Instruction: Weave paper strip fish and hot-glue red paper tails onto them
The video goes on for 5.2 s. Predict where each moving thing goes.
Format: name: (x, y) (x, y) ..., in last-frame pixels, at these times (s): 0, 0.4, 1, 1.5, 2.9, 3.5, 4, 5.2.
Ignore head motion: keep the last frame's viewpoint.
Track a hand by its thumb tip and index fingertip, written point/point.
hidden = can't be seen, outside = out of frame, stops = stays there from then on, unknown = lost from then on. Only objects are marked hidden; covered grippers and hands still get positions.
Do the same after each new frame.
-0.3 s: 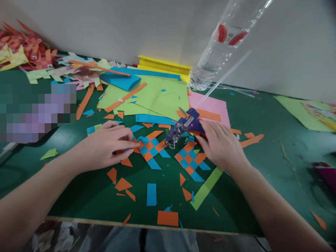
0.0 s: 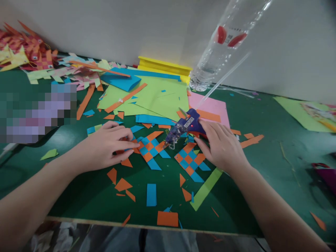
purple hot glue gun: (187, 123) (195, 120) (246, 95) (232, 97) (228, 99) stops
orange and blue woven paper fish: (189, 160) (189, 160) (189, 160) (189, 160) (189, 160) (197, 169) (194, 167) (180, 159)
left hand: (130, 149)/(140, 148) (130, 150)/(139, 148) (129, 147)/(136, 149) (128, 144)/(133, 148) (129, 144)/(131, 145) (129, 144)/(129, 145) (129, 144)/(131, 146) (130, 145)/(131, 147)
right hand: (196, 138)/(196, 120) (197, 137)/(204, 117) (232, 107)/(248, 101) (222, 98)/(235, 103) (196, 158)/(185, 144) (193, 164)/(186, 155) (195, 168)/(189, 154) (184, 149)/(183, 148)

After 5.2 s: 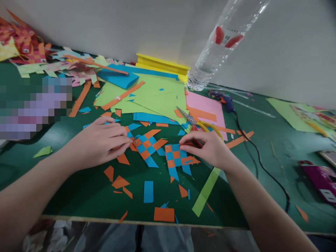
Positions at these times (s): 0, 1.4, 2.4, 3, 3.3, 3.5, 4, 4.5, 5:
orange and blue woven paper fish: (177, 156) (169, 148) stops
right hand: (181, 147)/(181, 146) (172, 146)/(169, 143) (166, 162)/(161, 150) stops

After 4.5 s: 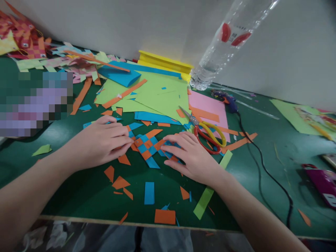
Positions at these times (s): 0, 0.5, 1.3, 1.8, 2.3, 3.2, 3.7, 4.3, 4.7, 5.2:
left hand: (131, 143)/(127, 146) (130, 143)/(129, 145) (130, 150)/(137, 150) (130, 153)/(139, 152) (130, 145)/(138, 144) stops

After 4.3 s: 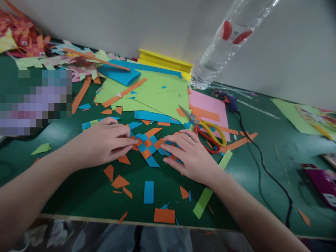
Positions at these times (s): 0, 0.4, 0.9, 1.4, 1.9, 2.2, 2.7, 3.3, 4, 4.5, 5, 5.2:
left hand: (130, 145)/(137, 144) (130, 145)/(137, 144) (130, 145)/(137, 145) (130, 145)/(137, 144) (102, 116)/(110, 113) (95, 107)/(103, 111) (89, 103)/(99, 109) (84, 100)/(95, 105) (70, 91)/(76, 98) (76, 98)/(82, 104) (77, 99)/(86, 103) (78, 98)/(85, 103)
right hand: (165, 159)/(162, 148) (165, 158)/(162, 148) (165, 158)/(162, 148) (167, 156)/(164, 148) (193, 136)/(189, 131) (203, 126)/(199, 124) (204, 125)/(200, 124) (206, 122)/(205, 122) (189, 148)/(197, 155) (194, 142)/(201, 153) (193, 142)/(208, 152) (194, 141)/(206, 151)

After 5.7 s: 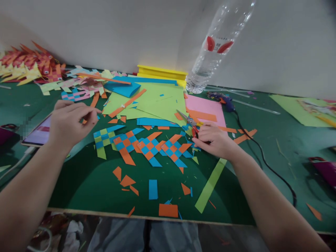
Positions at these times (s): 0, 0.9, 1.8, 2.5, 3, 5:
right hand: (194, 139)/(207, 148) (191, 147)/(192, 146) (194, 143)/(198, 146) (202, 140)/(205, 141) (200, 142)/(199, 145) (206, 128)/(204, 128)

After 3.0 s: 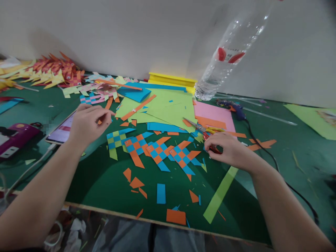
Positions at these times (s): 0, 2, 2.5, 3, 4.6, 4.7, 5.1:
bunch of red tassel tails: hidden hidden hidden (144, 74) (134, 89) (133, 91) (133, 93)
right hand: (209, 150)/(208, 152) (216, 136)/(214, 136) (218, 137)/(214, 138) (218, 137)/(216, 137) (215, 136)/(214, 138) stops

